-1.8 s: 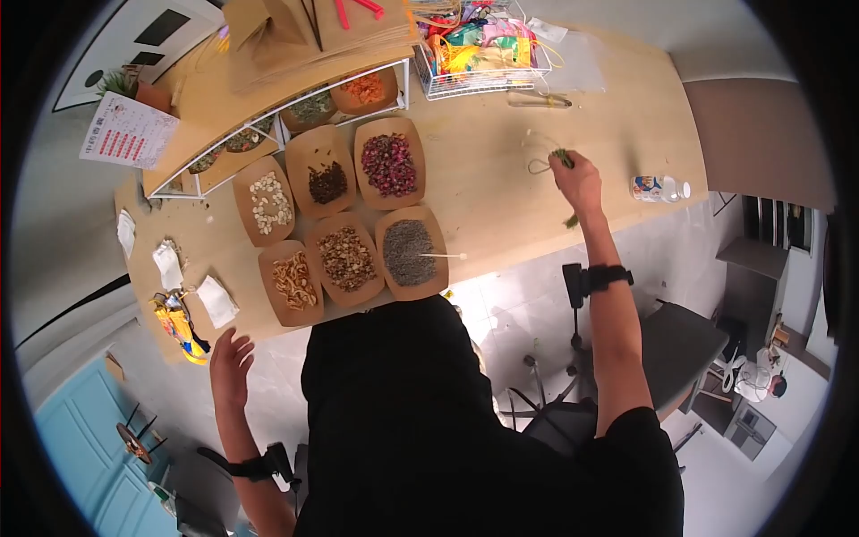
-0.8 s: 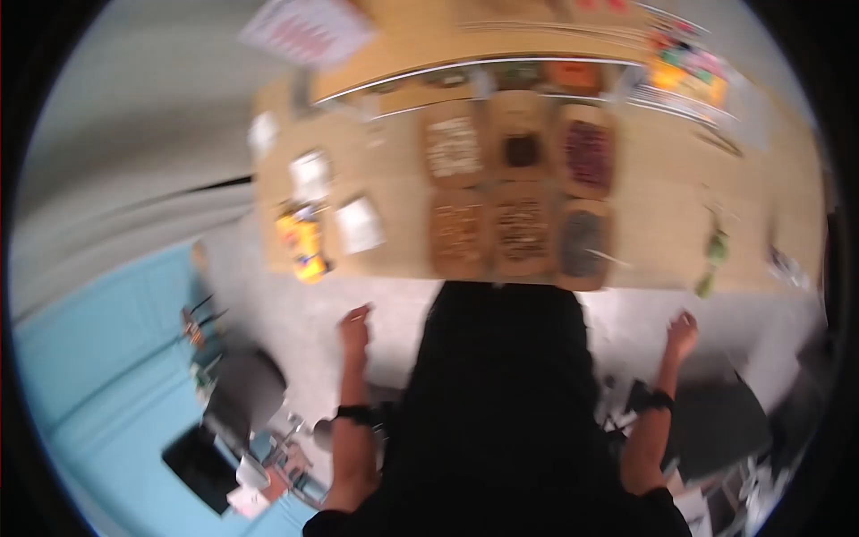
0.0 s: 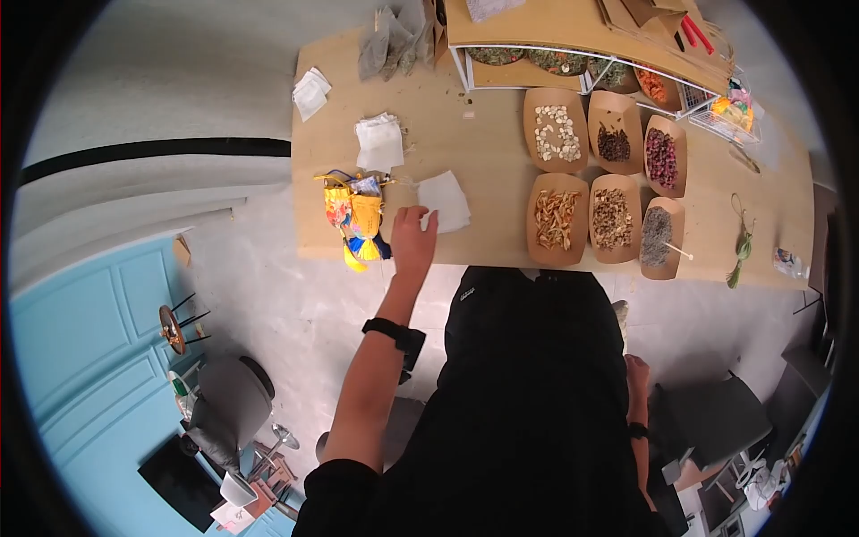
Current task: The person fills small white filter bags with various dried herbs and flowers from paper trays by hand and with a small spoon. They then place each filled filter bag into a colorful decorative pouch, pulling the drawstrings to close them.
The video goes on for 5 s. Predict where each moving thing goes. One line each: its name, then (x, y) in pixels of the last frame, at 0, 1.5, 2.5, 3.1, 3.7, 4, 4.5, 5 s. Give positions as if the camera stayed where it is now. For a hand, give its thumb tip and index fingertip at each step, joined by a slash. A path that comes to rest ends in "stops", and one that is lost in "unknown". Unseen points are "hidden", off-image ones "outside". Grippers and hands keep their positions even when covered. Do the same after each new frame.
white filter bag: (443, 201) (438, 193) (453, 236) (564, 314) (587, 306) (586, 302) (590, 311) (586, 315)
left hand: (431, 213)/(421, 211) (462, 205)/(453, 206) (442, 259)/(437, 259) (516, 342)/(521, 339) (569, 318)/(573, 308) (569, 309)/(573, 302) (560, 318)/(573, 310) (558, 323)/(553, 320)
right hand: (630, 355)/(626, 354) (630, 356)/(626, 355) (656, 329)/(653, 326) (589, 321)/(598, 295) (595, 320)/(602, 303) (605, 323)/(615, 308) (606, 326)/(604, 316) (613, 332)/(613, 329)

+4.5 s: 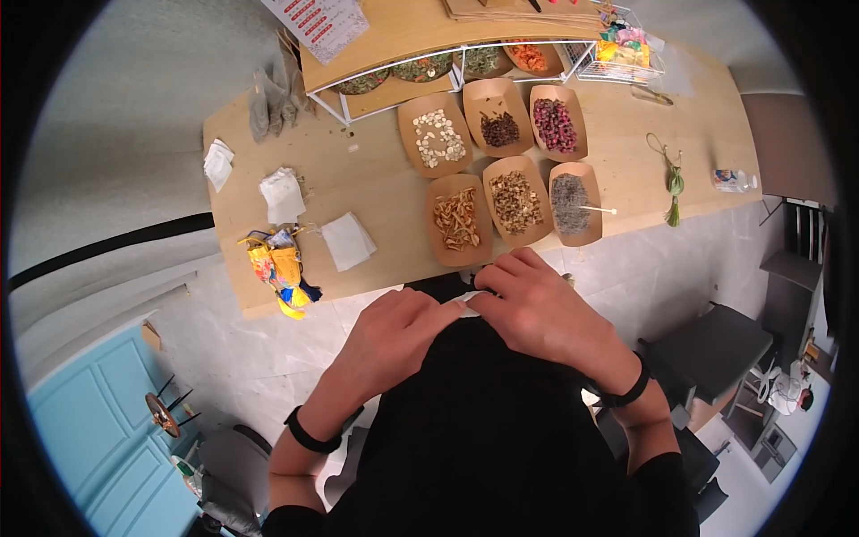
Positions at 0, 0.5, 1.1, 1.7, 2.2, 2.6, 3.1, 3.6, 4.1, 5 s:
white filter bag: (466, 305) (469, 309) (486, 308) (563, 246) (577, 219) (552, 193) (503, 155) (507, 124) (509, 117) (514, 119)
left hand: (438, 319)/(444, 309) (446, 323)/(438, 322) (449, 323)/(465, 311) (533, 277)/(546, 258) (553, 250)/(568, 228) (526, 227)/(540, 204) (489, 189)/(497, 171) (492, 152)/(499, 139) (503, 140)/(507, 131) (504, 143)/(508, 131)
right hand: (493, 314)/(485, 305) (506, 317)/(506, 314) (517, 317)/(510, 303) (594, 265)/(591, 256) (606, 247)/(599, 236) (561, 139)/(553, 125) (506, 133)/(498, 122) (526, 105)/(520, 103) (523, 116)/(520, 114) (526, 113)/(517, 111)

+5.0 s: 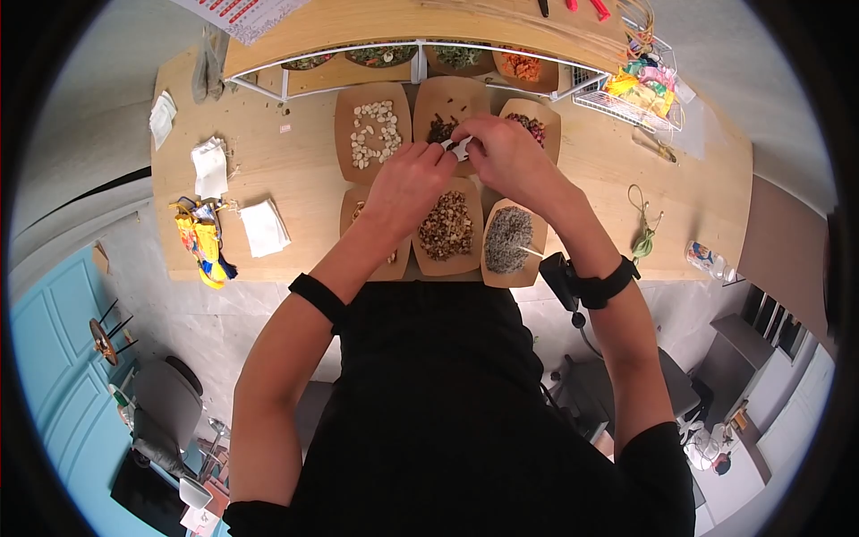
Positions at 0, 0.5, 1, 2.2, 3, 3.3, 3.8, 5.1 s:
white filter bag: (458, 148) (453, 147) (424, 151) (431, 151) (434, 151) (435, 150) (431, 152) (441, 150)
left hand: (434, 176)/(444, 161) (428, 175)/(440, 159) (400, 186)/(413, 167) (418, 173)/(428, 158) (413, 175)/(424, 161) (414, 175)/(425, 160) (421, 169)/(428, 159) (421, 172)/(432, 159)
right hand: (471, 148)/(461, 142) (464, 143)/(458, 135) (461, 154)/(458, 133) (445, 152)/(437, 141) (456, 147)/(455, 130) (468, 134)/(468, 126) (447, 152)/(442, 146) (460, 142)/(460, 133)

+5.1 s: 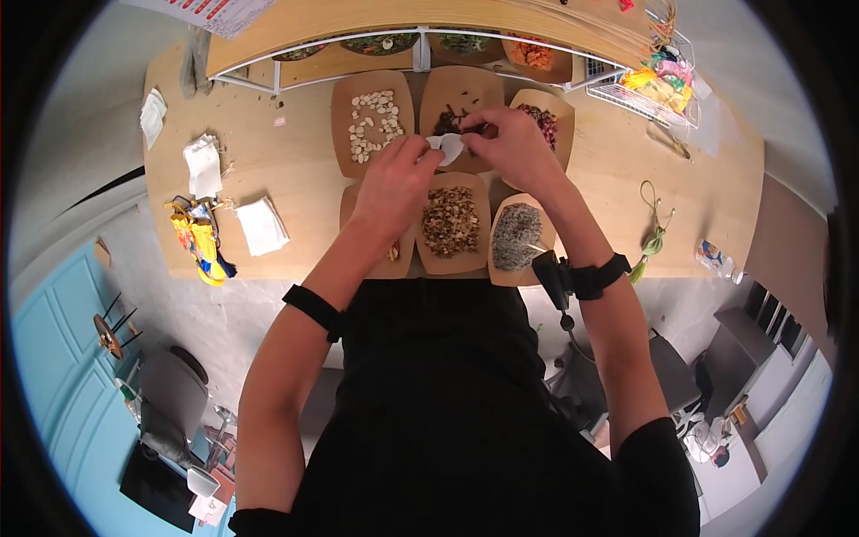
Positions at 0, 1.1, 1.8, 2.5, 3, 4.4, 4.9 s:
white filter bag: (447, 148) (436, 149) (448, 148) (441, 153) (447, 155) (411, 278) (448, 220)
left hand: (425, 172)/(437, 158) (417, 172)/(424, 163) (428, 170)/(437, 160) (430, 169)/(440, 160) (417, 169)/(423, 156) (379, 288)/(378, 285) (413, 237)/(433, 221)
right hand: (468, 139)/(467, 128) (470, 136)/(467, 113) (477, 135)/(474, 124) (463, 146)/(450, 138) (477, 161)/(468, 131) (449, 287)/(446, 278) (473, 237)/(462, 229)

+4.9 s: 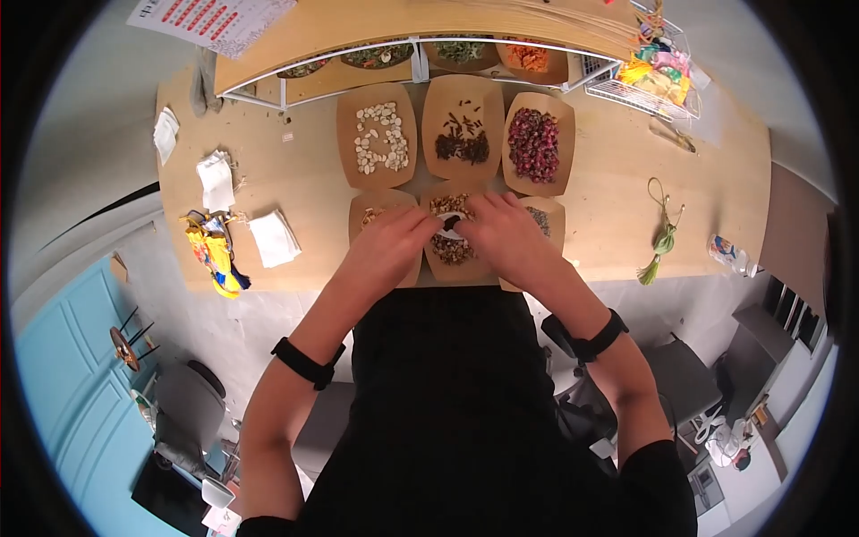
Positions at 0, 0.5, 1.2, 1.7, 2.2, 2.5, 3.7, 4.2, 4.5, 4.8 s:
white filter bag: (451, 224) (458, 201) (459, 192) (458, 186) (472, 153) (460, 146) (456, 145) (450, 144) (415, 171) (396, 165)
left hand: (417, 241)/(435, 225) (428, 221)/(448, 206) (433, 208)/(446, 199) (433, 201)/(443, 191) (447, 166)/(455, 158) (450, 155)/(456, 149) (445, 155)/(447, 149) (432, 168)/(439, 160) (392, 193)/(397, 181) (370, 189)/(377, 177)
right hand: (477, 240)/(465, 232) (486, 149)/(478, 134) (463, 150)/(460, 127) (466, 143)/(464, 134) (486, 125)/(485, 116) (489, 122)/(489, 113) (464, 136)/(464, 131) (490, 126)/(485, 115) (448, 156)/(445, 126) (457, 147)/(460, 134)

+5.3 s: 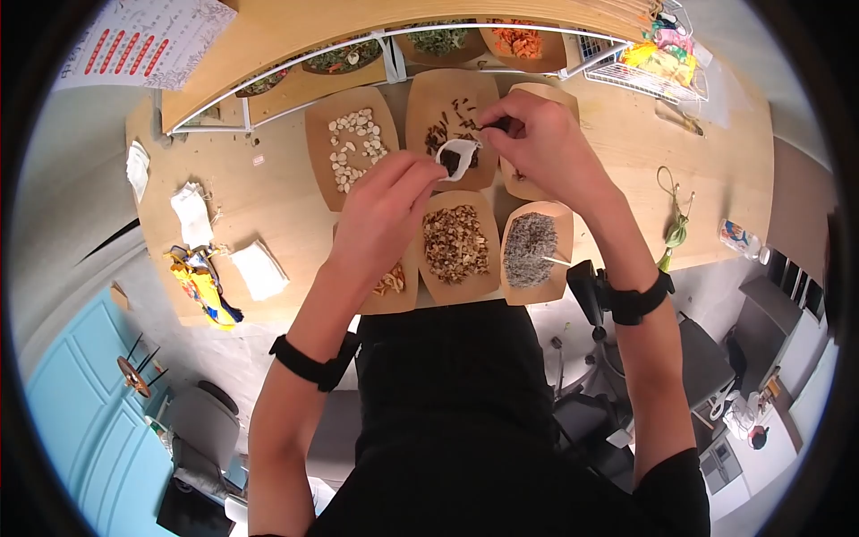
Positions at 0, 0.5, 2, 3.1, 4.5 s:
white filter bag: (455, 160) (450, 157) outside (271, 496) (307, 396)
left hand: (431, 181)/(438, 172) (437, 172)/(441, 166) (146, 507)/(198, 491) (280, 488)/(296, 479) (185, 299)/(172, 293)
right hand: (492, 134)/(490, 125) (471, 153)/(465, 146) outside (244, 501)/(272, 509) (306, 384)/(307, 386)

